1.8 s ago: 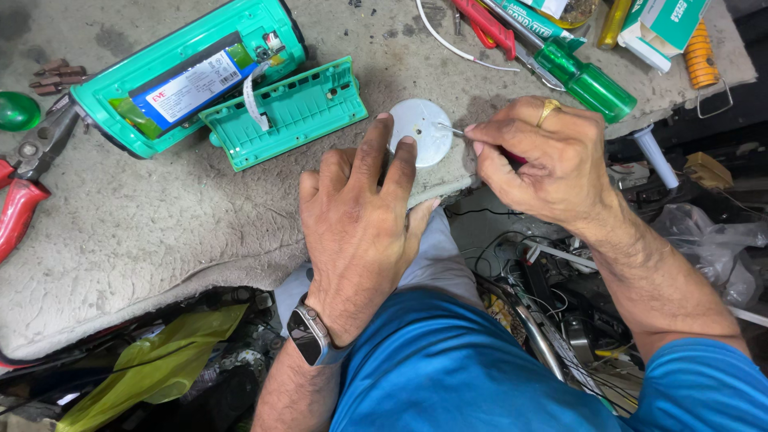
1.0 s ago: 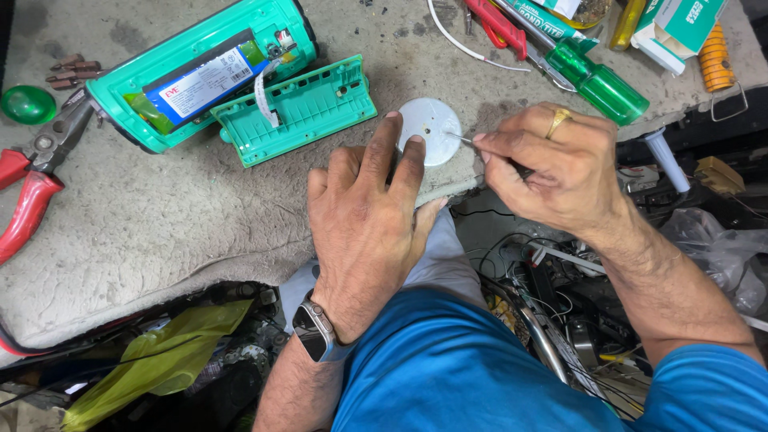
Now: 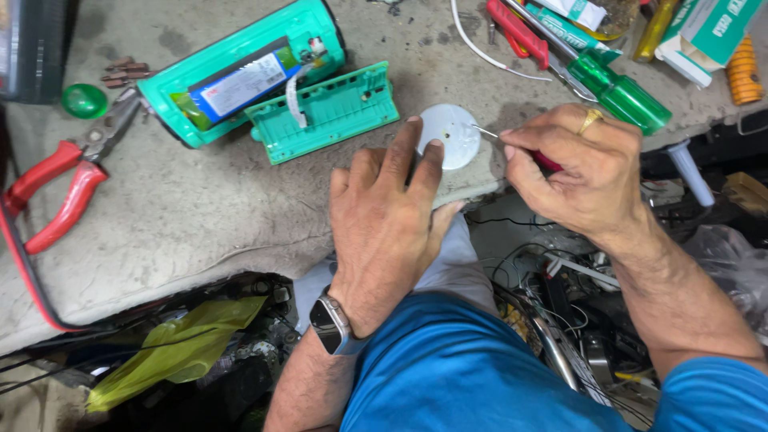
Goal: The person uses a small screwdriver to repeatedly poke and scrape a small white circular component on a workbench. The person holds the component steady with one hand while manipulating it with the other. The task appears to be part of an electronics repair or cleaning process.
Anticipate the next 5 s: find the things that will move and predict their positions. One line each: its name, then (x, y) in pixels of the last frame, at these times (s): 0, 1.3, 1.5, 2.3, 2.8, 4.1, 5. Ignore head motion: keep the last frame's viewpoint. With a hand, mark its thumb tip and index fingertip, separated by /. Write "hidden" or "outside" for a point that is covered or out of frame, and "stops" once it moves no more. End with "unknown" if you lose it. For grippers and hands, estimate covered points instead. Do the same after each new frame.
small red-handled screwdriver: (521, 146) (508, 161) (511, 154) stops
left hand: (456, 212)/(435, 146) (455, 211)/(432, 145) (455, 211)/(433, 145) (457, 211)/(436, 139) (516, 272)/(431, 143) (505, 334)/(471, 195) outside/(471, 412)
right hand: (511, 144)/(509, 133) (501, 155)/(498, 147) (502, 151)/(501, 142) (500, 157)/(497, 145) (500, 159)/(495, 147) (504, 151)/(499, 142) (505, 151)/(501, 142)

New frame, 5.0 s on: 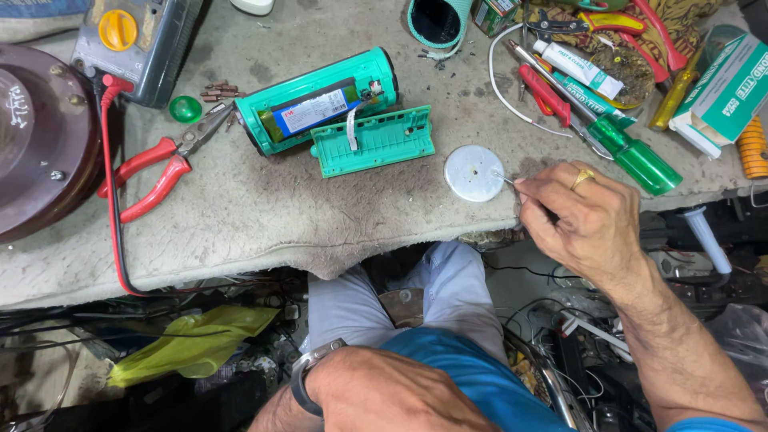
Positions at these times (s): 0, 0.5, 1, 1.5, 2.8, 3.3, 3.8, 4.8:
left hand: outside (512, 413)/(475, 230) (513, 341)/(476, 229) (514, 297)/(476, 212) (480, 241)/(467, 194) stops

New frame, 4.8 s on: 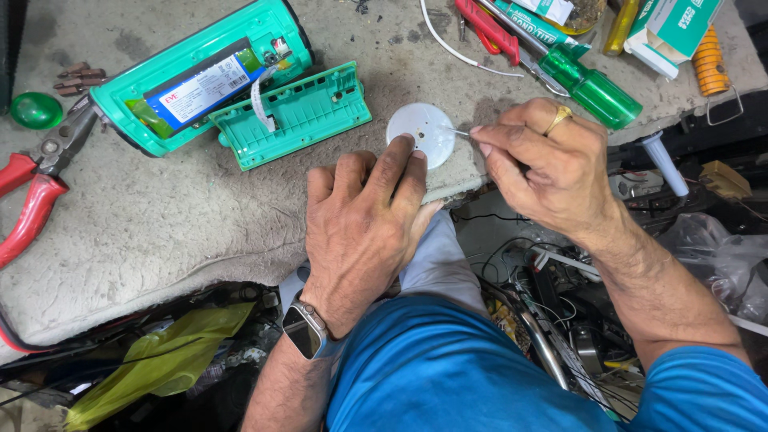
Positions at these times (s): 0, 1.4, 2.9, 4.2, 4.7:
right hand: (484, 143)/(476, 128) (485, 143)/(479, 133) (478, 151)/(473, 136) (489, 158)/(476, 144) (482, 156)/(470, 142)

